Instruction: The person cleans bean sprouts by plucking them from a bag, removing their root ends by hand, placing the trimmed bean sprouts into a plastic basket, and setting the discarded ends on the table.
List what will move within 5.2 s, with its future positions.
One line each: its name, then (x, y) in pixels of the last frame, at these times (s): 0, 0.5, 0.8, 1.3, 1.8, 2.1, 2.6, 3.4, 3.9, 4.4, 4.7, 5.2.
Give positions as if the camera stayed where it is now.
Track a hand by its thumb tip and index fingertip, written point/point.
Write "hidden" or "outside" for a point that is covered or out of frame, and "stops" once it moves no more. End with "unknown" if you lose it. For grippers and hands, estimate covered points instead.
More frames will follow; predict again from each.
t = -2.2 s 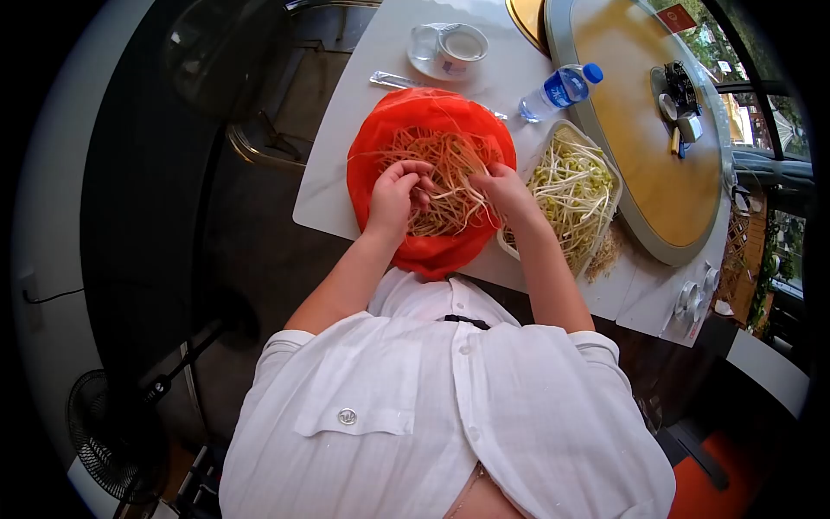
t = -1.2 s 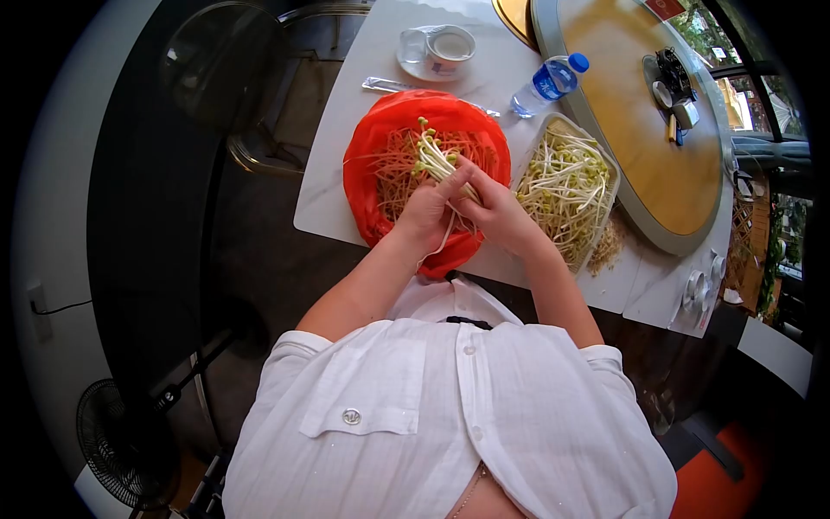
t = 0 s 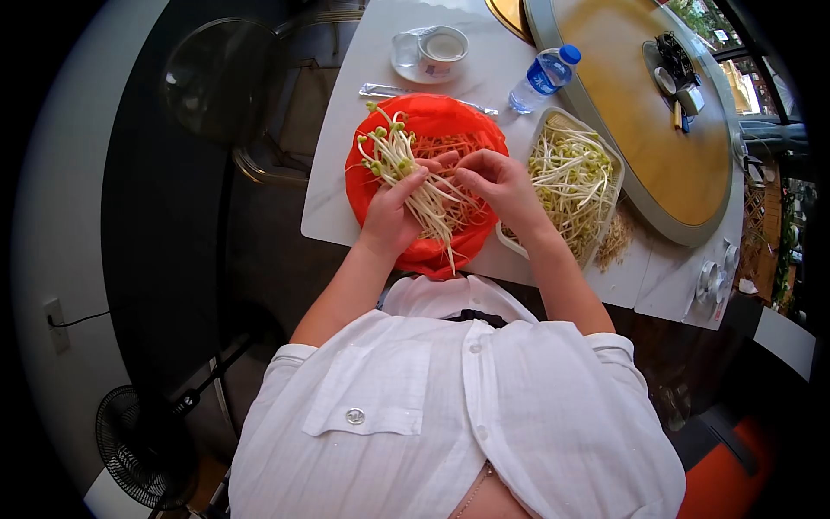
bunch of bean sprouts: (410, 176) (425, 184) (422, 187) (575, 230) (703, 290) (696, 270) (688, 238) (686, 258) (688, 253) (686, 242) (688, 246) (692, 246)
left hand: (417, 170)/(436, 162) (439, 176)/(446, 178) (435, 198)/(441, 195) (579, 263)/(591, 244) (696, 311)/(697, 311) (696, 287)/(694, 287) (692, 247)/(694, 245) (684, 274)/(681, 276) (679, 274)/(676, 276) (656, 254)/(655, 241) (627, 249)/(624, 228) (684, 246)/(680, 233)
right hand: (460, 173)/(457, 168) (484, 179)/(495, 176) (610, 196)/(608, 197) (637, 243)/(648, 227) (704, 271)/(702, 260) (718, 280)/(698, 261) (700, 271)/(703, 266) (699, 253)/(683, 247) (692, 249)/(686, 233) (701, 234)/(700, 226) stops

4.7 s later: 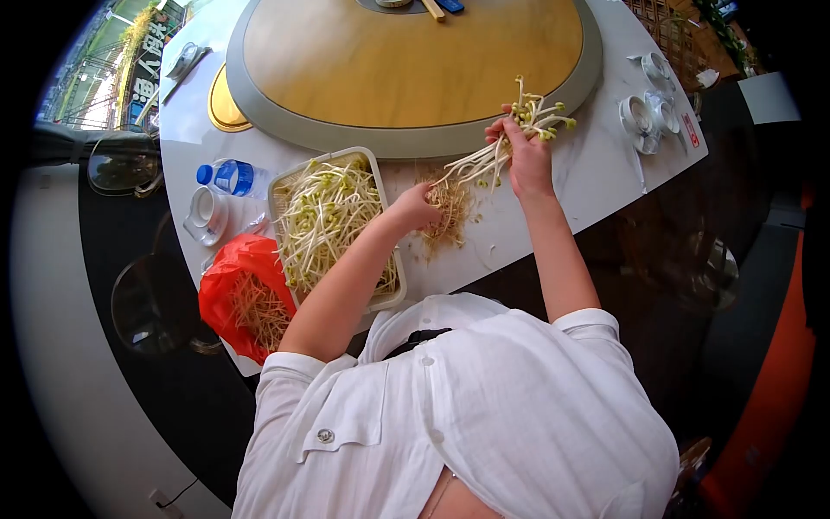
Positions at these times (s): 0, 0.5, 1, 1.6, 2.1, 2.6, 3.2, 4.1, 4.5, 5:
bunch of bean sprouts: (506, 143) (506, 140) (516, 141) (509, 139) (505, 136) (502, 132) (489, 139) (497, 131) (493, 138) (481, 148)
left hand: (439, 217)/(434, 191) (487, 156)/(483, 139) (498, 169)/(501, 168) (477, 157)/(487, 160) (472, 157)/(481, 167) (471, 139)/(481, 149) (478, 164)/(487, 170) (484, 170)/(481, 146) (465, 146)/(480, 141) (478, 151)/(486, 147)
right hand: (504, 117)/(499, 108) (497, 128)/(488, 117) (511, 125)/(501, 118) (507, 126)/(499, 118) (499, 120)/(490, 115) (478, 126)/(480, 129) (468, 147)/(470, 144) (478, 137)/(478, 133) (490, 126)/(474, 125) (474, 136)/(467, 149)

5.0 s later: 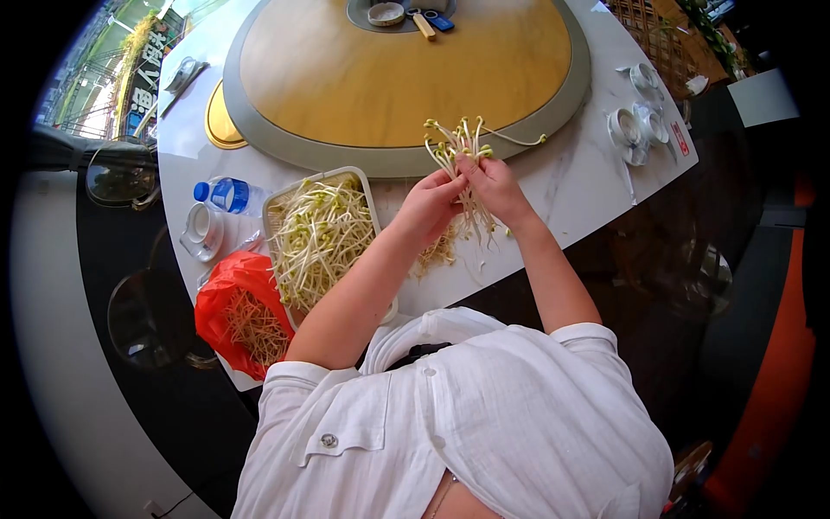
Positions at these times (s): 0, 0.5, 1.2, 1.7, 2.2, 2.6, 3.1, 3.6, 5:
bunch of bean sprouts: (466, 169) (453, 177) (401, 172) (373, 173) (395, 191) (416, 195) (396, 183) (400, 197) (409, 201)
single bean sprout: hidden hidden (487, 205) (487, 205) (481, 202) (451, 206) hidden hidden hidden
left hand: (462, 172)/(471, 167) (468, 194)/(472, 184) (409, 163)/(430, 150) (377, 157)/(391, 149) (405, 176)/(414, 176) (416, 172)/(430, 167) (401, 168)/(412, 163) (401, 179)/(415, 176) (424, 190)/(437, 189)
right hand: (459, 157)/(452, 169) (446, 204)/(450, 169) (515, 135)/(504, 133) (491, 234)/(494, 228) (490, 231)/(493, 226) (458, 213)/(452, 211) (475, 193)/(472, 185) (500, 130)/(498, 120) (448, 198)/(449, 195)

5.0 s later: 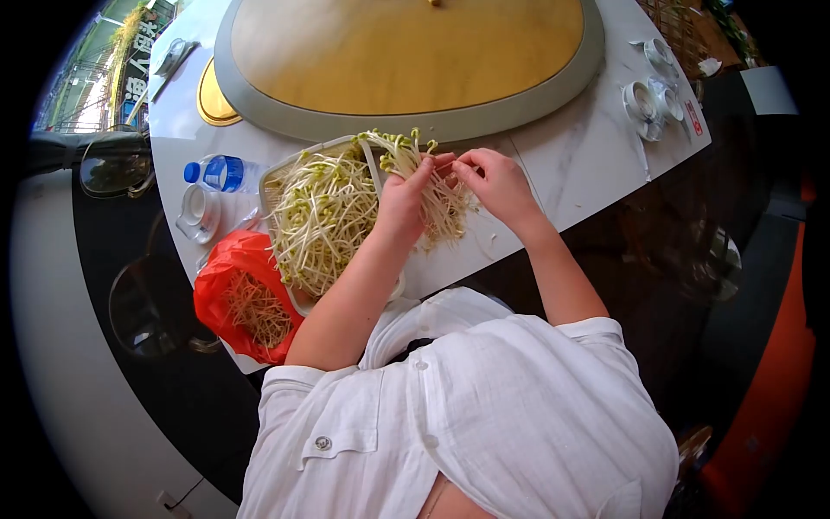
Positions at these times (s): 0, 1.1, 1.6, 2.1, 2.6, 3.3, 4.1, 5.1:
bunch of bean sprouts: (415, 171) (392, 196) (416, 190) (424, 173) (399, 174) (401, 192) (426, 200) (392, 174)
green-headed bean sprout: (523, 203) (523, 203) (523, 203) (523, 203) hidden hidden (463, 149) hidden
left hand: (431, 160)/(444, 159) (391, 181)/(402, 178) (421, 171)/(429, 169) (436, 163)/(436, 160) (406, 159)/(406, 153) (411, 177)/(410, 172) (435, 186)/(446, 184) (390, 158)/(396, 146)
right hand: (457, 169)/(458, 165) (481, 176)/(483, 167) (469, 199)/(464, 202) (462, 194)/(455, 195) (511, 177)/(512, 166) (493, 166)/(494, 161) (495, 143)/(499, 141) (458, 194)/(453, 181)

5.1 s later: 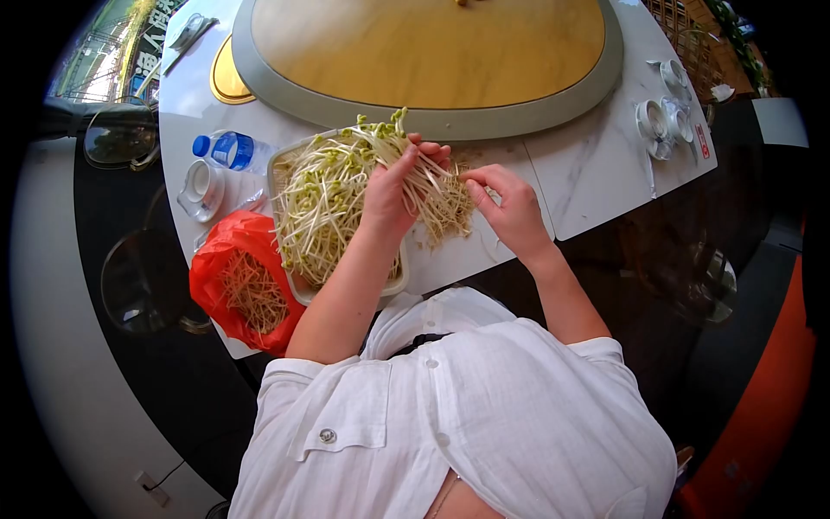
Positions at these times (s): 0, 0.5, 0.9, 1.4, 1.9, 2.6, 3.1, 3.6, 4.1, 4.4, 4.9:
left hand: (409, 149)/(417, 137) (420, 150)/(426, 140) (430, 154)/(438, 146) (407, 149)/(411, 141) (416, 150)/(420, 141) (412, 141)/(418, 132) (418, 144)/(426, 136) (410, 140)/(418, 130) (407, 140)/(420, 128) stops
right hand: (474, 192)/(470, 178) (462, 184)/(463, 181) (463, 173)/(460, 184) (492, 169)/(487, 172) (475, 185)/(464, 178) (467, 200)/(457, 198) (464, 197)/(456, 195) (469, 208)/(455, 205) (464, 201)/(451, 203) (459, 205)/(444, 206) (457, 194)/(447, 191)

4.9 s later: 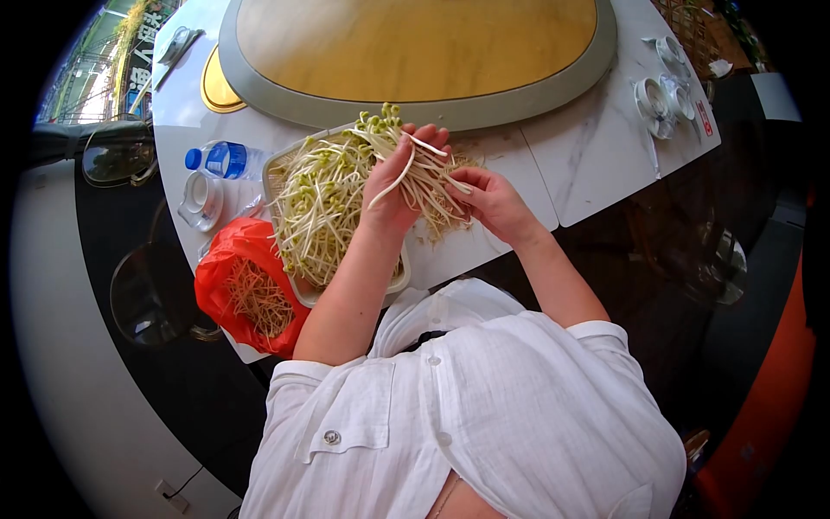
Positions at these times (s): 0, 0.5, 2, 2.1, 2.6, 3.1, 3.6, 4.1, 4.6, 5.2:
right hand: (450, 187)/(440, 185) (464, 194)/(458, 193) (456, 201)/(445, 207) (451, 204)/(441, 210) (445, 215)/(435, 221) (444, 224)/(435, 228) (439, 205)/(438, 196) (431, 196)/(436, 188) (433, 194)/(436, 187) (432, 201)/(432, 195)

